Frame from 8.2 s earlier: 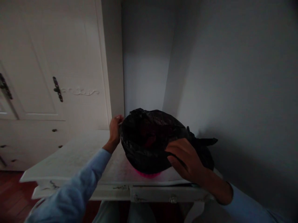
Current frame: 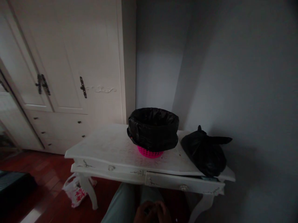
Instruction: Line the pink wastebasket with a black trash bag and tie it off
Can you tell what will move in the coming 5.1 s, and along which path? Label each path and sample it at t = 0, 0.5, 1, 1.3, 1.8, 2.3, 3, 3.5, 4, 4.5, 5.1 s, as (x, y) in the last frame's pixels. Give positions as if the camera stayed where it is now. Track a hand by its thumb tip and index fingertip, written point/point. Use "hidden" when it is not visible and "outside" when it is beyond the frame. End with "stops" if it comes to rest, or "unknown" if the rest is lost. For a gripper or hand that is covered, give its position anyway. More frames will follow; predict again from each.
black trash bag liner: (153, 129) (153, 129) (153, 129) (153, 129) (153, 129) (153, 129) (153, 129) (153, 129) (153, 129) (153, 129) (153, 120)
left hand: (155, 208)/(156, 209) (153, 210)/(154, 212) (154, 210)/(154, 214) (152, 206)/(152, 213) stops

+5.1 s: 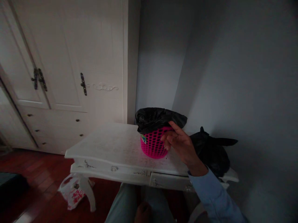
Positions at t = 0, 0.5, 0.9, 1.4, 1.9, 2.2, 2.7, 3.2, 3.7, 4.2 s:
pink perforated wastebasket: (155, 141) (155, 141) (165, 138) (157, 141) (151, 143) (154, 146) (162, 144) (163, 148) (161, 148) (160, 142)
black trash bag liner: (159, 120) (159, 120) (159, 119) (157, 120) (154, 123) (150, 121) (158, 119) (150, 117) (165, 120) (171, 118)
left hand: (154, 203)/(149, 210) (166, 153)/(170, 147) (162, 135)/(163, 127) (153, 126)/(147, 126) (145, 124)/(142, 127) (158, 133)/(154, 126) (160, 137)/(156, 133) (165, 136)/(163, 134) (166, 140)/(164, 131) (135, 114)/(137, 121)
right hand: (168, 137)/(166, 120) (172, 128)/(175, 119) (181, 133)/(181, 118) (173, 137)/(178, 121) (164, 150)/(170, 133) (171, 141)/(168, 139) (182, 106)/(179, 104) (157, 120)/(149, 125) (203, 124)/(203, 119) (201, 104)/(197, 107)

